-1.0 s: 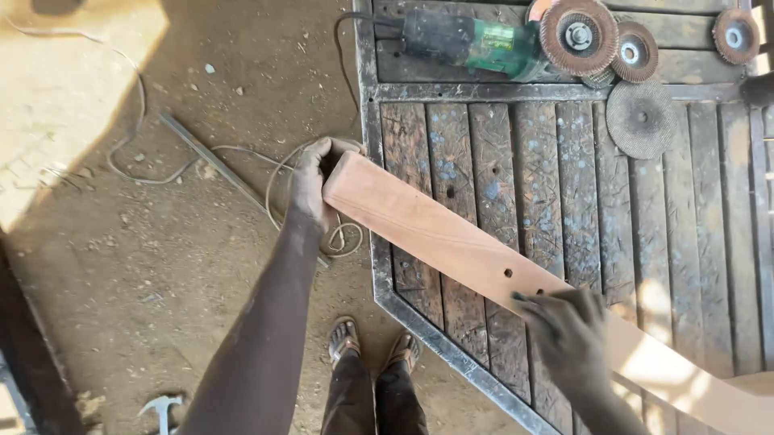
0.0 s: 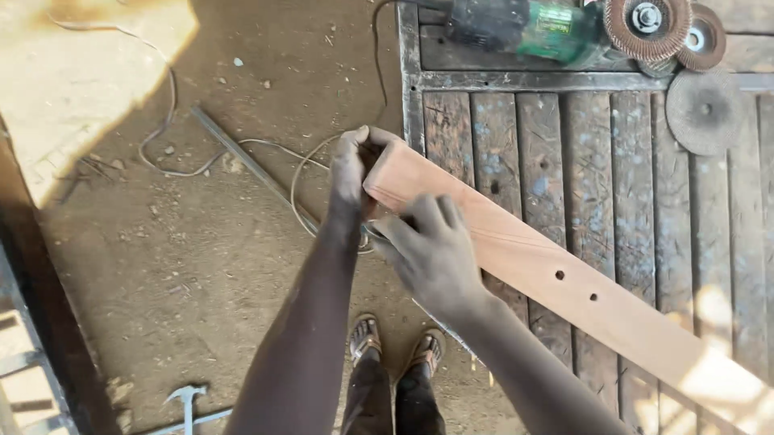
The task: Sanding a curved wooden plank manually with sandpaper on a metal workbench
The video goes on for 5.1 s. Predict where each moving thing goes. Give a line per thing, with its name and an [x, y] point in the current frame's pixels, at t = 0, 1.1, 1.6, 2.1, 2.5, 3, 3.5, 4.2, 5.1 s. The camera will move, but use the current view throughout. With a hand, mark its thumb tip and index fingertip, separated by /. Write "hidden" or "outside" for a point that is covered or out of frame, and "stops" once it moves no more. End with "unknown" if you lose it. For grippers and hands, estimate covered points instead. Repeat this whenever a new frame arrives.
curved wooden plank: [568, 288] [570, 285] [563, 276] [560, 287] [555, 270] [565, 276] [569, 277] [594, 282] [542, 272]
folded green-backed sandpaper: [389, 228] [417, 216] [401, 205] [375, 184] [481, 238] [469, 210] [462, 180] [470, 183] [474, 178]
left hand: [377, 121]/[397, 129] [370, 132]/[397, 135] [372, 132]/[403, 135] [382, 136]/[401, 145] [365, 130]/[392, 135] [366, 130]/[399, 132] [374, 133]/[401, 141] [367, 138]/[380, 153] [371, 162]/[380, 170]
right hand: [389, 233]/[398, 233] [407, 217]/[418, 207] [389, 212]/[409, 205] [366, 186]/[379, 170] [471, 237]/[475, 223] [454, 210]/[464, 201] [440, 191]/[461, 167] [458, 193]/[476, 158] [470, 190]/[472, 167]

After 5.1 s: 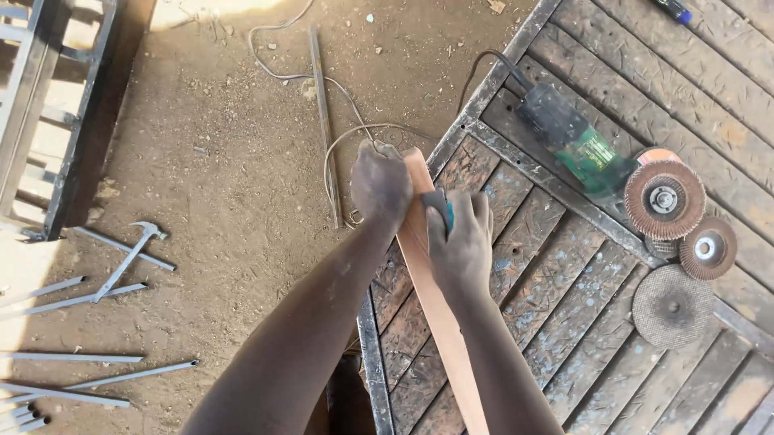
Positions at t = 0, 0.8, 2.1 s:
curved wooden plank: [443, 314] [433, 302] [423, 290]
folded green-backed sandpaper: [439, 209] [432, 190] [430, 174]
left hand: [383, 149]/[387, 161] [395, 145]/[375, 149] [390, 161]/[391, 158]
right hand: [430, 215]/[444, 202] [421, 189]/[438, 178] [426, 181]/[440, 176]

